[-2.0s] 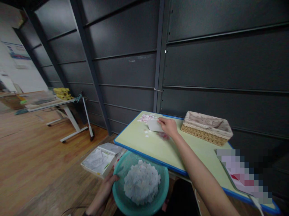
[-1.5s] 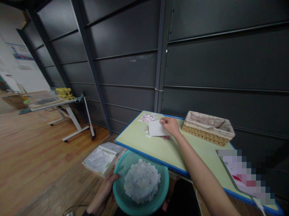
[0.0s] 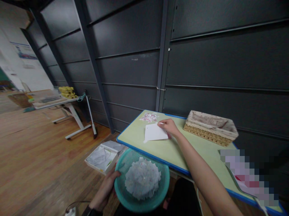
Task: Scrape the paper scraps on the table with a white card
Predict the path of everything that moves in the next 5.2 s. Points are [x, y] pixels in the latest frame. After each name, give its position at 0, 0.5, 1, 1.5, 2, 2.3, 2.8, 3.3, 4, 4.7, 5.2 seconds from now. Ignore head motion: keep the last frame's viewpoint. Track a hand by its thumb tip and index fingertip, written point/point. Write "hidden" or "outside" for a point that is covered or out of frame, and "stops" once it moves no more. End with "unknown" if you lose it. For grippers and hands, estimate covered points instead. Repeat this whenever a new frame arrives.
white card: [155, 132] [154, 125] [157, 125] [154, 125] [156, 123] [154, 127] [147, 126] [161, 123] [156, 120] [153, 122] [152, 127]
small white paper scrap: hidden hidden [147, 131] [142, 136] stops
right hand: [159, 125]/[157, 125] [160, 120]/[159, 120] [162, 120]/[161, 120] [159, 120]/[158, 119] [161, 120]/[161, 118] [159, 122]/[158, 121] [148, 131]/[149, 131] [162, 122]/[163, 121] [160, 121]/[158, 118] [158, 123]/[155, 121] [157, 122]/[155, 121]

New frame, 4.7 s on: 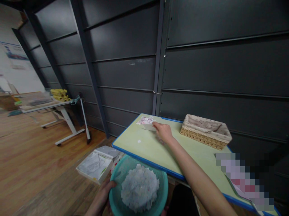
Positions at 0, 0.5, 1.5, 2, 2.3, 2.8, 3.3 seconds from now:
white card: [150, 127] [149, 131] [148, 137] [143, 139] [143, 141] [144, 143] [144, 139]
small white paper scrap: [139, 141] [139, 141] [135, 147] [134, 147] [134, 149] [134, 154] hidden
right hand: [155, 127]/[153, 125] [155, 126]/[152, 125] [153, 130]/[152, 130] [148, 134]/[149, 133] [147, 137]/[150, 136] [147, 139]/[149, 138] [149, 132]/[148, 133]

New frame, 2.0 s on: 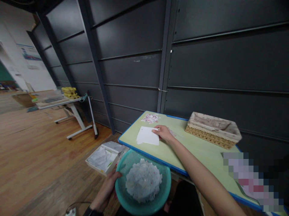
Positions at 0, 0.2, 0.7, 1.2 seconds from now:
small white paper scrap: [139, 143] [139, 145] [139, 149] hidden

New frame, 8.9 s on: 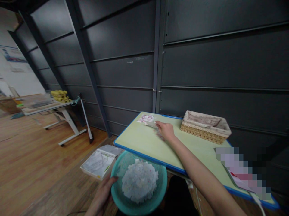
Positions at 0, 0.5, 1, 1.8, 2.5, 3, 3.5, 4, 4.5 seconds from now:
white card: [151, 124] [153, 128] [154, 129] [154, 127] [150, 121] [150, 121] [150, 123] [152, 132] [151, 138]
small white paper scrap: hidden hidden hidden [147, 132] [145, 135] [145, 135] [145, 135] [145, 139] [143, 145]
right hand: [158, 126]/[156, 123] [158, 125]/[157, 123] [158, 125]/[158, 124] [159, 125]/[158, 124] [154, 121]/[153, 118] [155, 121]/[154, 118] [154, 122]/[153, 119] [157, 129]/[155, 128] [157, 137]/[159, 135]

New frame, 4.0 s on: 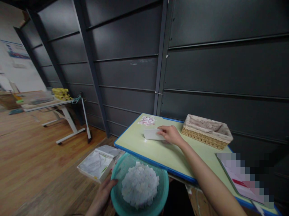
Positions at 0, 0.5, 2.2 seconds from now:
white card: [153, 134] [152, 140] [169, 124]
teal plastic basket of white paper scraps: [140, 185] [139, 188] [148, 195]
small white paper scrap: [145, 141] [143, 147] hidden
left hand: [117, 178]/[119, 170] [116, 179]/[119, 169] [127, 190]/[128, 188]
right hand: [159, 132]/[157, 131] [158, 139]/[160, 138] [174, 126]/[174, 124]

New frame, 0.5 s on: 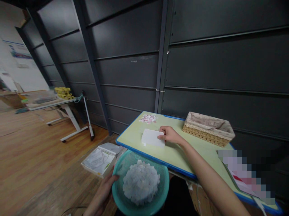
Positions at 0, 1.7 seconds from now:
white card: [153, 137] [170, 121]
teal plastic basket of white paper scraps: [140, 183] [149, 190]
left hand: [118, 174]/[120, 165] [129, 186]/[130, 184]
right hand: [159, 137]/[161, 135] [175, 124]/[175, 122]

